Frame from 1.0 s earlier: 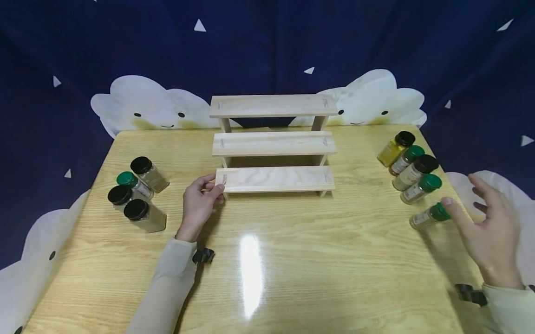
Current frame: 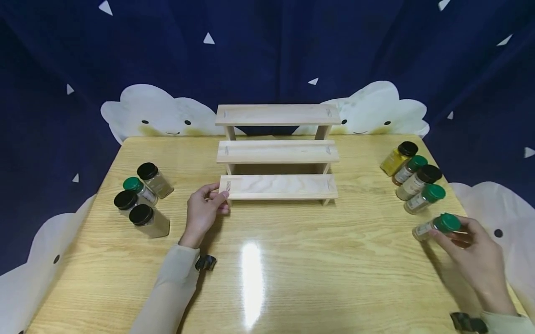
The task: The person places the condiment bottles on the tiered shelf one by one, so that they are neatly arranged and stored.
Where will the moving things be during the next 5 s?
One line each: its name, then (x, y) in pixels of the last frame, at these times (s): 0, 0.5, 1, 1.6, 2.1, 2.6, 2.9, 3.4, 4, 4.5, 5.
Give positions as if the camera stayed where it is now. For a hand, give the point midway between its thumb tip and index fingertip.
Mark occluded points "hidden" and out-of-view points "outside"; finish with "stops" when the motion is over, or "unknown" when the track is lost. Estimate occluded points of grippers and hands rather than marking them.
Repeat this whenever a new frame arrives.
green-capped spice bottle: (436, 227) (437, 222) (424, 204) (397, 178) (375, 157) (353, 142) (337, 134) (318, 121) (298, 108) (278, 100) (261, 93)
right hand: (442, 226) (442, 220) (431, 202) (404, 176) (381, 153) (356, 137) (342, 130) (320, 115) (300, 101) (280, 92) (262, 86)

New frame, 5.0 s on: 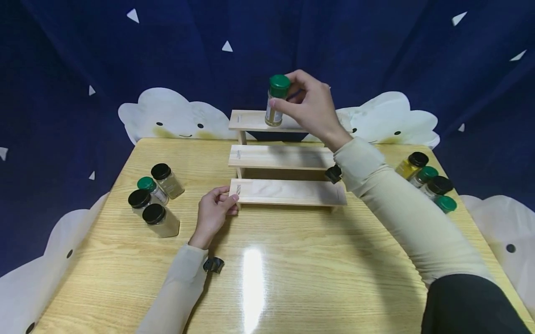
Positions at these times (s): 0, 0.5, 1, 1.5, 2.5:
green-capped spice bottle: (277, 100) (266, 97) (261, 97) stops
right hand: (277, 93) (266, 90) (261, 90) stops

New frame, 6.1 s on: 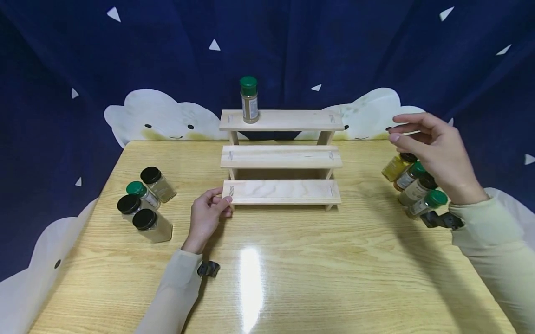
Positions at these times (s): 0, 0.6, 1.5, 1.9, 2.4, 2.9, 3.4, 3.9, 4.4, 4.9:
green-capped spice bottle: (426, 203) (426, 203) (426, 203) (426, 203) (426, 203) (426, 203) (426, 203) (429, 207) (430, 202) (416, 188)
right hand: (393, 129) (426, 135) (454, 167) (447, 181) (453, 186) (443, 195) (437, 200) (441, 202) (444, 197) (431, 177)

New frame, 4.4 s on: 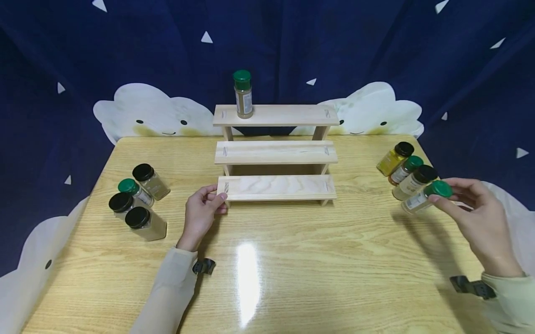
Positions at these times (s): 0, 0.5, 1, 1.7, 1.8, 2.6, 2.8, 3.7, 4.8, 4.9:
green-capped spice bottle: (426, 197) (414, 181) (389, 156) (356, 127) (353, 123) (320, 99) (310, 96) (283, 93) stops
right hand: (438, 191) (425, 171) (399, 144) (364, 112) (361, 108) (325, 84) (314, 80) (283, 77) stops

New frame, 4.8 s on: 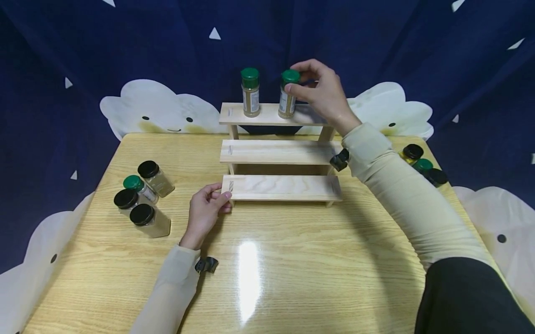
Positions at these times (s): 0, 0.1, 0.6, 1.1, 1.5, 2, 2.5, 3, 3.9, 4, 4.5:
right hand: (290, 80) (291, 80) (312, 80) (341, 86) (377, 99) (412, 113) (436, 126) (451, 141) (446, 168) (444, 170) (437, 178)

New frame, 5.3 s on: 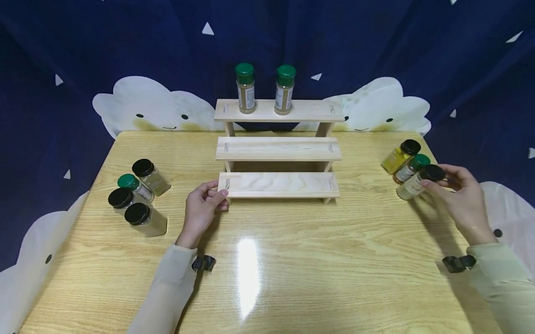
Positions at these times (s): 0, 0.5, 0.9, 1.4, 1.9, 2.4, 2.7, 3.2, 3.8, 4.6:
black-capped bottle of pale spice: (420, 182) (423, 185) (425, 183) (418, 177) (409, 168) (396, 156) (389, 147) (384, 133) (375, 117) (357, 95)
right hand: (432, 176) (435, 176) (437, 175) (429, 168) (423, 158) (410, 143) (401, 134) (397, 120) (388, 103) (368, 79)

